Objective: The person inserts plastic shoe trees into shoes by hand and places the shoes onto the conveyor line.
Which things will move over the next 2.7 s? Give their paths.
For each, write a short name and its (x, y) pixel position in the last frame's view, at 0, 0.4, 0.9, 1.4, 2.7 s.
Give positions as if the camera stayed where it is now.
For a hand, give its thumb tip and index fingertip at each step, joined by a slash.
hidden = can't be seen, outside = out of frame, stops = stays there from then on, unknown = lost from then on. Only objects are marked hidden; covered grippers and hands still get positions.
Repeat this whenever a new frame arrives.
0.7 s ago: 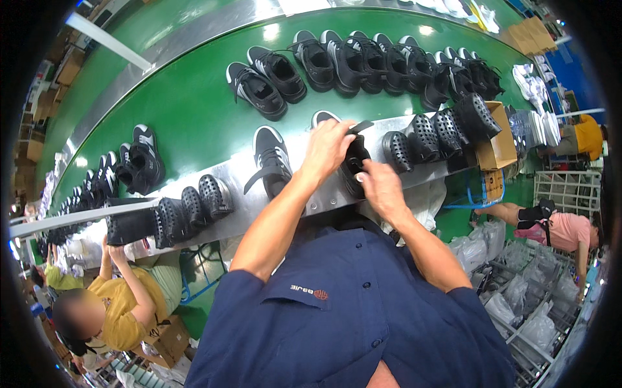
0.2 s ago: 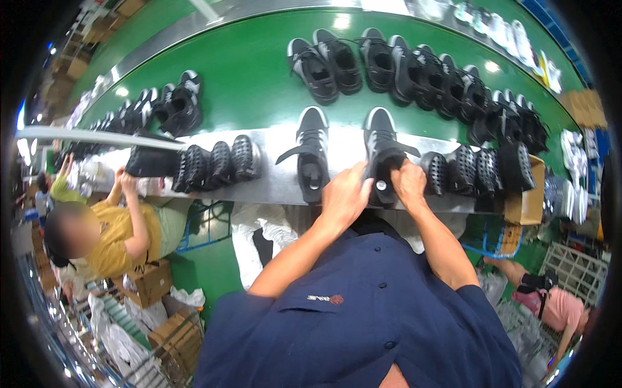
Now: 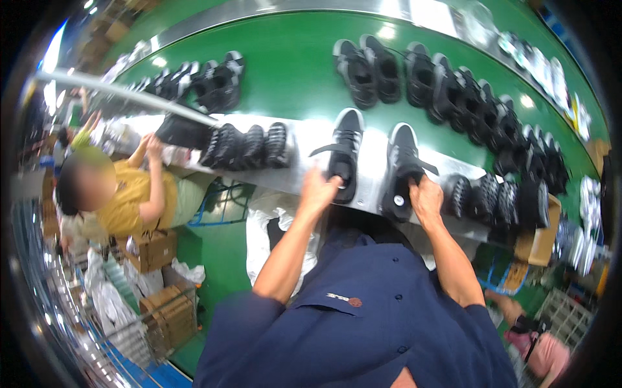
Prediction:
black and grey sneaker: (344, 156) (373, 151) stops
black perforated plastic shoe tree: hidden (168, 122) (157, 131) (354, 189) hidden
left hand: (336, 179)/(318, 160) (265, 145)/(262, 146) (155, 139)/(147, 140) (351, 174)/(340, 146) (376, 158)/(379, 156)
right hand: (411, 181)/(420, 186) (426, 200)/(435, 201) (388, 198)/(392, 200) (366, 201)/(362, 200) (375, 177)/(377, 175)

